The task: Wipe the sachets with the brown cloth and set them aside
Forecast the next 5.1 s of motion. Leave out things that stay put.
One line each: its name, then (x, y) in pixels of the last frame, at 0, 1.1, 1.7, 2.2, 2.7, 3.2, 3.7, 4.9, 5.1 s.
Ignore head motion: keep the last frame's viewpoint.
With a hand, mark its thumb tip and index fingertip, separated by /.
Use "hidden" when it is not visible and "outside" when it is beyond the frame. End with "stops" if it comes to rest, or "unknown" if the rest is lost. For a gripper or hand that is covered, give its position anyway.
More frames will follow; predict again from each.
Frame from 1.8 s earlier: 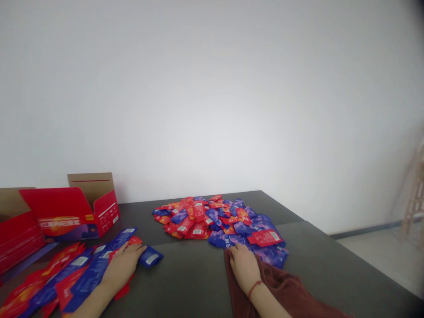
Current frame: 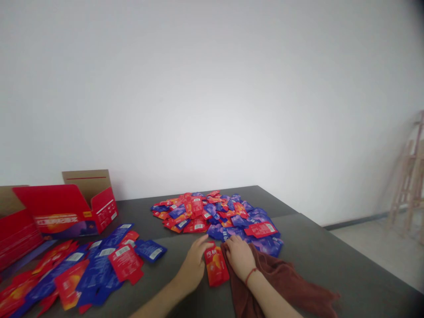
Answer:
brown cloth: (282, 283) (273, 276) (266, 276) (266, 285) (265, 281) (278, 286) (269, 287) (261, 289) (261, 292)
red sachet: (216, 265) (208, 264) (211, 262) (210, 261) (206, 263) (205, 270) (204, 277) (198, 272) (203, 270)
left hand: (202, 265)/(214, 248) (194, 266)/(194, 250) (193, 264)/(195, 250) stops
right hand: (230, 249)/(226, 250) (215, 259)/(213, 261) (212, 272)/(208, 271) (212, 270)/(209, 273) (210, 261)/(207, 262) (228, 254)/(224, 258) (217, 268)/(209, 253) (207, 291)/(200, 274) (226, 301)/(208, 275)

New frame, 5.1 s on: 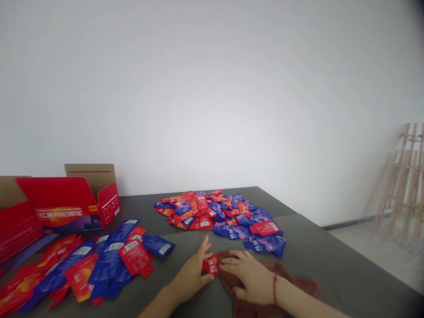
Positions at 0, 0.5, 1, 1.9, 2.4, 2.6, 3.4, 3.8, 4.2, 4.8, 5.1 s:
brown cloth: (270, 284) (257, 290) (280, 290) (263, 282) (280, 285) (267, 279) (274, 274) (273, 269) (273, 270) (272, 265) (275, 274)
red sachet: (213, 265) (210, 266) (219, 266) (206, 271) (216, 263) (208, 268) (218, 264) (176, 247) (149, 258) stops
left hand: (208, 282)/(207, 237) (209, 283)/(210, 239) (207, 286)/(215, 250) (199, 260)/(205, 246) (200, 260)/(205, 248) (199, 261)/(205, 249) (225, 270)/(229, 252) (182, 251)/(188, 244) (183, 234)/(184, 227) (209, 214)/(206, 206) (198, 245)/(208, 226)
right hand: (237, 294)/(217, 270) (230, 272)/(222, 263) (257, 281)/(245, 272) (218, 279)/(210, 270) (239, 268)/(228, 254) (217, 280)/(209, 267) (240, 260)/(228, 247) stops

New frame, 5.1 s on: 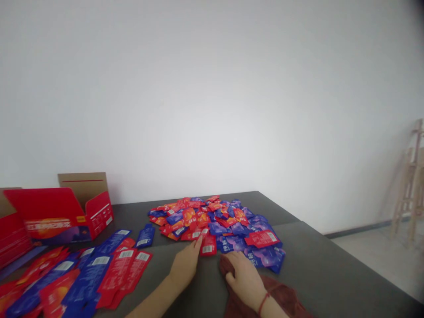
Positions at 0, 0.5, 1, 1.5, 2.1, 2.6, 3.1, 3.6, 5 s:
brown cloth: (272, 294) (279, 310) (249, 298) (275, 316) (274, 307) (277, 304) (270, 306) (269, 307) outside
red sachet: (193, 237) (207, 285) (210, 275) (203, 289) (206, 289) (209, 290) (203, 290) (206, 290) (212, 287)
red sachet: (209, 245) (212, 254) stops
left hand: (189, 258)/(201, 237) (190, 281)/(196, 266) (190, 289)/(199, 272) (197, 301)/(207, 296) (191, 296)/(202, 274) (197, 301)/(212, 273) (194, 297)/(207, 268) (195, 297)/(210, 277) (197, 282)/(205, 279)
right hand: (232, 275)/(221, 260) (231, 286)/(216, 267) (227, 262)/(220, 253) (224, 301)/(210, 282) (219, 311)/(205, 287) (229, 304)/(215, 284) (214, 306)/(205, 286) (217, 294)/(210, 280) (251, 291)/(236, 264)

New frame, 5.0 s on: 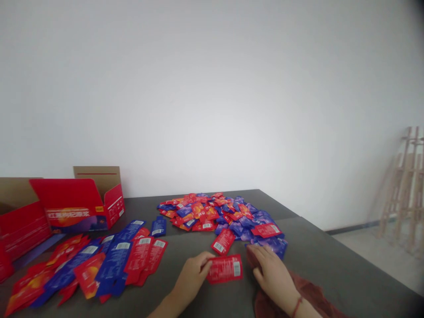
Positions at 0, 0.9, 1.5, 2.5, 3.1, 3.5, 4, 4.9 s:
brown cloth: (295, 294) (282, 282) (282, 286) (283, 283) (282, 275) (287, 280) stops
red sachet: (225, 269) (218, 277) (230, 266) (229, 261) (194, 255) (128, 246) (125, 248) (125, 248)
red sachet: (223, 242) (223, 242) (223, 242) (223, 242) (223, 242) (223, 242) (227, 240) (226, 255)
left hand: (211, 264)/(217, 262) (202, 269)/(207, 253) (201, 268)/(207, 254) (223, 296)/(228, 265) (182, 259)/(191, 251) (132, 244)/(138, 243) (228, 258)/(227, 243) (207, 271)/(217, 264)
right hand: (259, 271)/(245, 250) (234, 300)/(219, 280) (233, 301)/(219, 282) (238, 293)/(222, 274) (247, 268)/(236, 260) (244, 269)/(235, 263) (247, 263)/(237, 255) (245, 271)/(232, 259)

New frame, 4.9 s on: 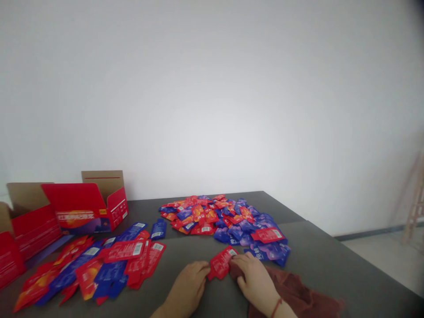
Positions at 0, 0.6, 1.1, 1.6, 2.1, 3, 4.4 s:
brown cloth: (288, 292) (266, 280) (271, 284) (279, 289) (272, 289) (306, 307) (257, 279)
red sachet: (222, 262) (220, 257) (215, 262) (217, 267) (211, 272) (217, 257) (201, 265)
left hand: (204, 278)/(215, 271) (204, 289)/(215, 282) (204, 290)/(216, 281) (202, 289)/(214, 280) (204, 285)/(212, 281) (202, 268)/(207, 272) (198, 282)/(208, 251)
right hand: (243, 280)/(230, 266) (221, 290)/(209, 274) (223, 277)/(218, 265) (237, 265)/(231, 253) (223, 275)/(218, 267) (253, 264)/(245, 248) (211, 277)/(204, 263)

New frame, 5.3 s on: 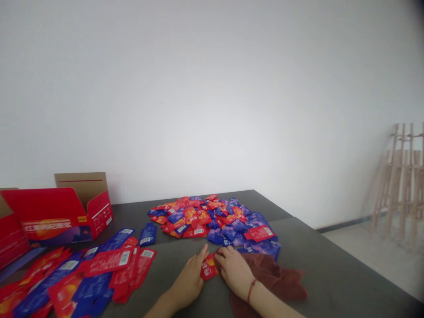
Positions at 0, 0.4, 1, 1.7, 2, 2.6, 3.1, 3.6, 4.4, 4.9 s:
brown cloth: (266, 278) (275, 283) (269, 275) (275, 274) (276, 280) (279, 283) (272, 274) (281, 288) (277, 276) (264, 277)
red sachet: (209, 267) (210, 268) (183, 266) (171, 262) stops
blue sachet: (148, 235) (148, 235) (148, 235) (153, 228) (161, 235) (211, 264) (217, 275) (224, 266) (219, 270) (213, 274)
left hand: (196, 283)/(208, 247) (196, 281)/(209, 252) (196, 271)/(199, 255) (161, 234)/(155, 233) (169, 235)/(167, 237) (205, 265)/(201, 245) (209, 269)/(223, 253) (220, 278)/(222, 269) (208, 284)/(215, 281) (204, 279)/(210, 277)
right hand: (220, 266)/(213, 261) (228, 266)/(220, 258) (232, 261)/(225, 254) (231, 261)/(224, 257) (230, 261)/(224, 258) (231, 261)/(224, 256) (228, 274)/(222, 278) (234, 264)/(227, 258) (234, 269)/(224, 261) (218, 277)/(213, 275)

